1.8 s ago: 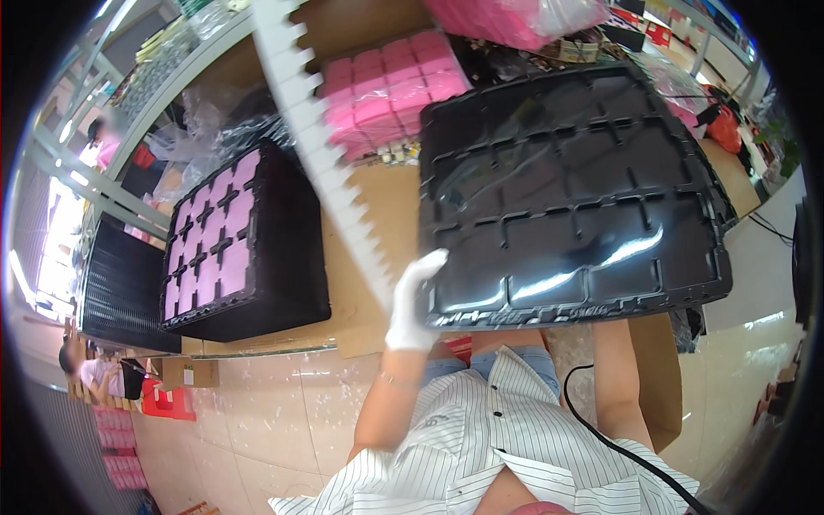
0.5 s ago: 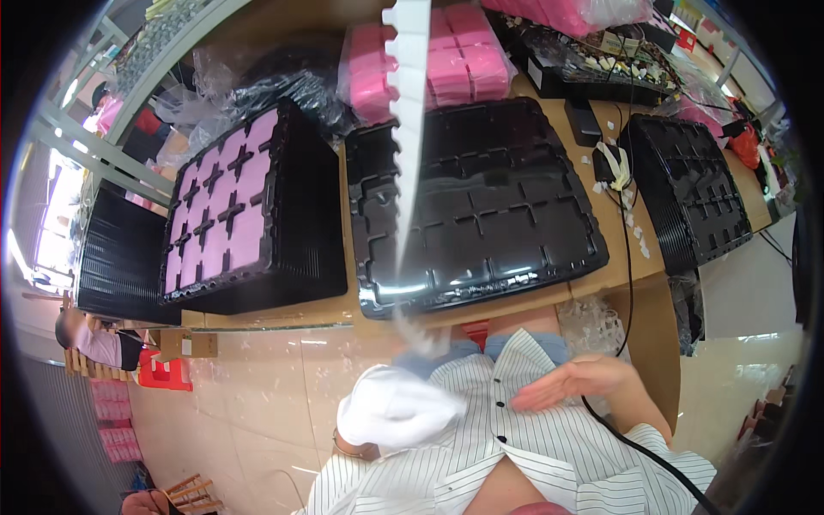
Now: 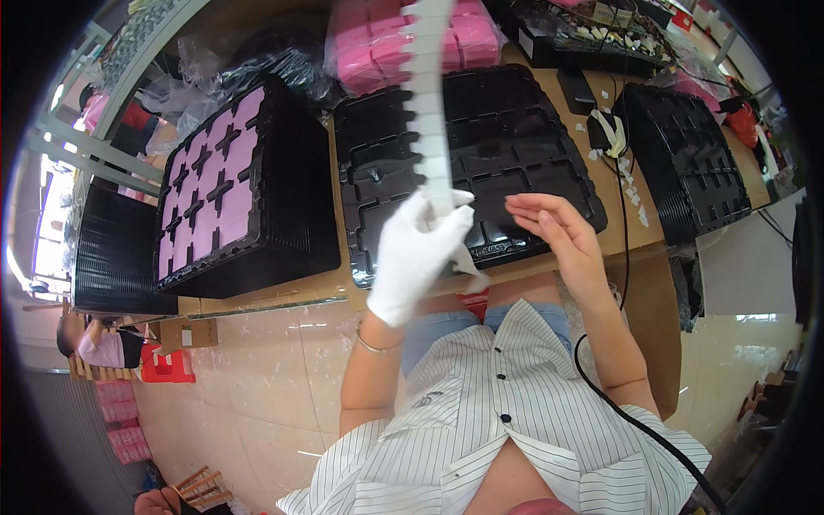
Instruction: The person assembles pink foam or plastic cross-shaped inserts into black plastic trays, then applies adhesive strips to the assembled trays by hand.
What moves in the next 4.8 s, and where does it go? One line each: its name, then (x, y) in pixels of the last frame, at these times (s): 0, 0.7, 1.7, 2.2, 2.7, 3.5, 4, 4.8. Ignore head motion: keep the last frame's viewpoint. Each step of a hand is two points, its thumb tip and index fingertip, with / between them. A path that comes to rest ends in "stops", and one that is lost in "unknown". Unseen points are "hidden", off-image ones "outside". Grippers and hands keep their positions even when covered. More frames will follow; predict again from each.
long white strip of adhesive tabs: (433, 142) (351, 164) (305, 158) (301, 155) (309, 141) (341, 139) (332, 140) (331, 135)
left hand: (468, 213)/(463, 201) (397, 194)/(403, 194) (364, 193)/(365, 191) (364, 191)/(367, 191) (375, 178)/(379, 176) (386, 161)/(389, 159) (381, 161)/(388, 161) (386, 168)/(391, 169)
right hand: (545, 211)/(521, 195) (451, 231)/(447, 223) (388, 122)/(394, 113) (386, 123)/(393, 119) (433, 135)/(425, 145) (431, 191)/(434, 184) (522, 79)/(526, 78) (521, 96)/(527, 94)

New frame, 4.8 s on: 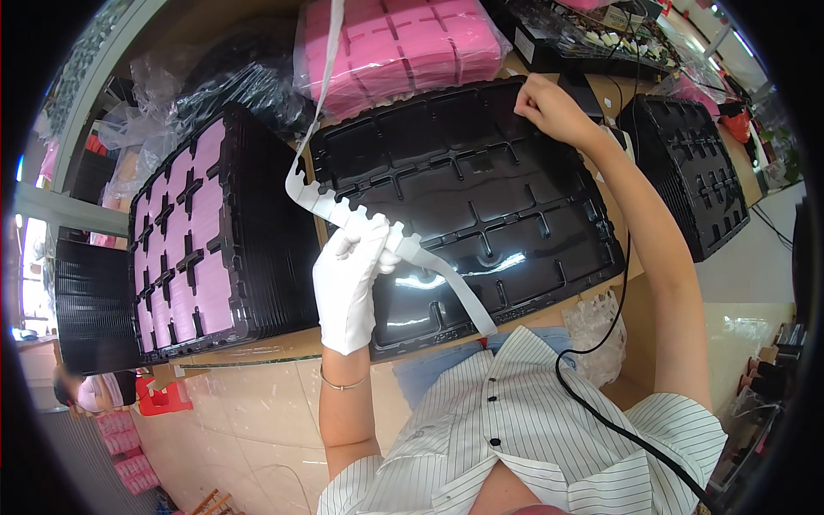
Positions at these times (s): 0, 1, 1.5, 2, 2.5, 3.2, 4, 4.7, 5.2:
long white strip of adhesive tabs: (309, 196) (326, 244) (306, 259) (303, 241) (349, 224) (367, 200) (324, 202) (289, 209) (272, 203)
small white adhesive tab: hidden hidden hidden hidden hidden hidden (495, 288) (566, 233) (563, 245)
left hand: (379, 224)/(384, 222) (364, 299)/(365, 295) (338, 307)/(341, 310) (353, 314)/(349, 308) (372, 322)/(367, 318) (380, 246)/(364, 224) (410, 251)/(397, 240) (414, 268)/(405, 257) (411, 266)/(401, 257)
right hand: (519, 111)/(526, 109) (421, 329)/(404, 330) (402, 281)/(406, 274) (422, 297)/(406, 302) (431, 307)/(408, 301) (442, 266)/(425, 262) (514, 296)/(513, 287) (570, 224)/(579, 222) (573, 247)/(579, 247)

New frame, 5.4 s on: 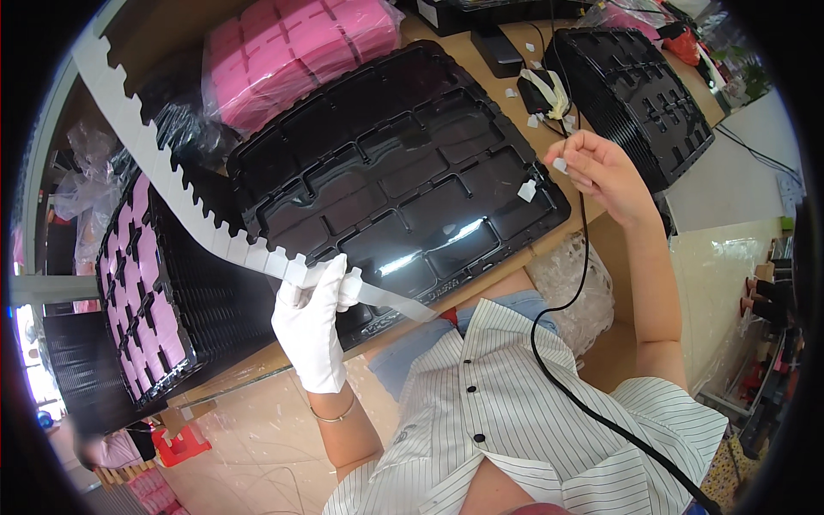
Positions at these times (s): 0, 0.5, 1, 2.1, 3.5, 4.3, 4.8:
long white strip of adhesive tabs: (206, 232) (206, 231) (154, 232) (380, 109) stops
pink foam insert sheet: hidden hidden hidden (288, 18) (280, 30) (281, 63) (324, 111)
left hand: (335, 263)/(327, 256) (333, 267)/(321, 257) (372, 336)/(367, 328) (409, 351)/(425, 337) (362, 305)/(381, 296) (229, 102)/(246, 89) (253, 168)/(257, 163)
right hand: (564, 159)/(566, 157) (524, 203)/(530, 196) (637, 204)/(637, 207) (353, 31)/(347, 23) (328, 28)/(321, 18) outside (436, 61)/(435, 47)

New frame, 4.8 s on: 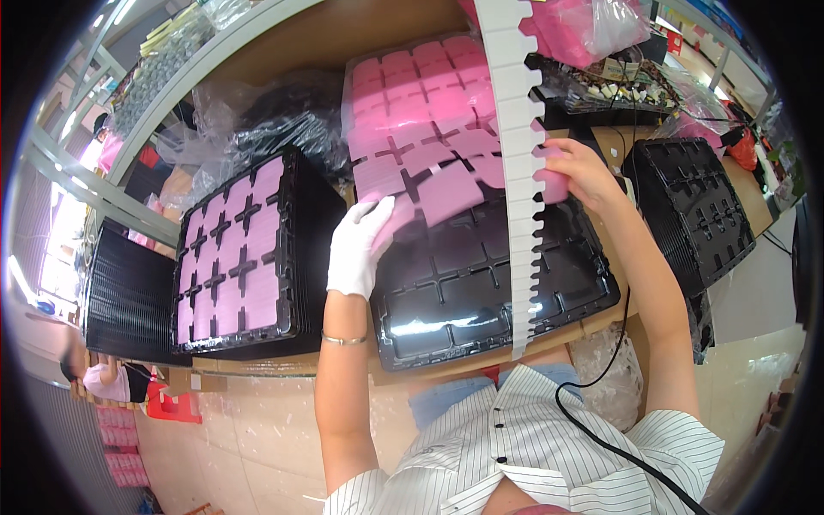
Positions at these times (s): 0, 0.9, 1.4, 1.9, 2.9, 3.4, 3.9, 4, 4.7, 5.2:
black plastic tray: (483, 255) (483, 255) (483, 255) (483, 255) (366, 221) (234, 252) stops
long white strip of adhesive tabs: (521, 180) (521, 180) (521, 180) (521, 180) (521, 180) (521, 180) (521, 180) (521, 180) (356, 271) (358, 226)
pink foam insert sheet: (451, 174) (478, 246) (484, 250) (480, 251) (366, 221) (234, 252) stops
left hand: (383, 199)/(381, 196) (396, 284)/(361, 256) (407, 203)/(395, 201) (408, 280)/(409, 272) (236, 307)/(216, 287) (249, 272)/(223, 244) (314, 281)/(282, 241) (445, 302)/(396, 242) (395, 278)/(396, 279) (382, 278)/(382, 282)
right hand: (541, 157)/(540, 143) (588, 235)/(590, 213) (531, 161)/(535, 166) (559, 235)/(554, 224) (670, 259)/(655, 214) (645, 258)/(637, 225) (617, 274)/(602, 249) (577, 285)/(569, 267) (458, 311)/(455, 300) (399, 190)/(400, 184)

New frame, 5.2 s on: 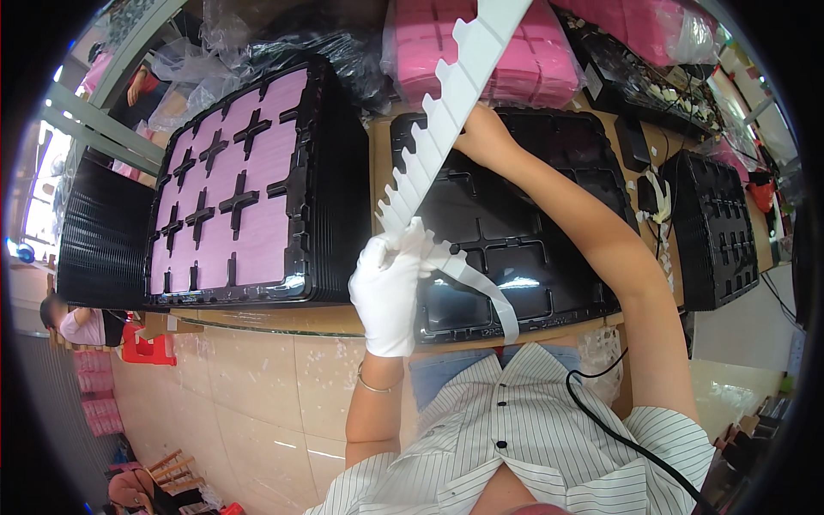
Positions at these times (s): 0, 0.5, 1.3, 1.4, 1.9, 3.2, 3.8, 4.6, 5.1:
long white strip of adhesive tabs: (418, 167) (422, 169) (420, 158) (428, 158) (392, 165) (525, 115) (528, 100) (450, 135) (371, 219)
left hand: (415, 233)/(413, 238) (404, 230)/(404, 232) (444, 198)/(439, 192) (458, 199)/(447, 190) (443, 200)/(436, 197) (545, 135)/(546, 131) (563, 139)/(552, 137) (542, 185)/(523, 198) (394, 294)/(388, 296)
right hand: (435, 133)/(436, 128) (433, 135)/(437, 131) (512, 197)/(499, 206) (504, 234)/(496, 234) (549, 195)/(552, 189) (597, 153)/(590, 142) (585, 168)/(569, 156) (543, 237)/(544, 232) (452, 269)/(460, 265)

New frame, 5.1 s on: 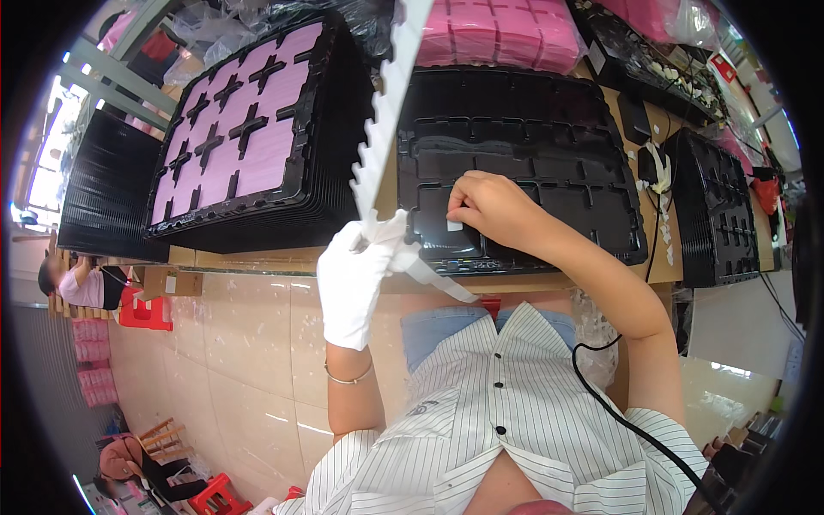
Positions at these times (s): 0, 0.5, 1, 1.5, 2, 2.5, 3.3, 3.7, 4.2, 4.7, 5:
long white strip of adhesive tabs: (376, 154) (415, 159) (413, 160) (489, 164) (524, 164) (419, 159) (547, 173) (511, 132) (460, 121) (435, 98) (461, 96)
small white adhesive tab: hidden hidden hidden hidden hidden hidden (537, 239) (600, 220) (603, 222) (631, 257) hidden
left hand: (392, 221)/(386, 226) (418, 204)/(410, 191) (415, 190)/(411, 201) (418, 252)/(419, 240) (454, 210)/(455, 203) (423, 241)/(413, 229) (511, 177)/(504, 182) (504, 175)/(500, 181) (514, 184)/(504, 181) (512, 190)/(503, 185) (528, 240)/(517, 238)
right hand: (452, 209)/(460, 206) (508, 208)/(513, 217) (471, 259)/(455, 251) (490, 240)/(469, 225) (511, 216)/(491, 204) (474, 249)/(457, 239) (547, 236)/(545, 232) (608, 227)/(609, 224) (606, 214)/(617, 216) (647, 251)/(649, 254) (621, 337)/(622, 342)

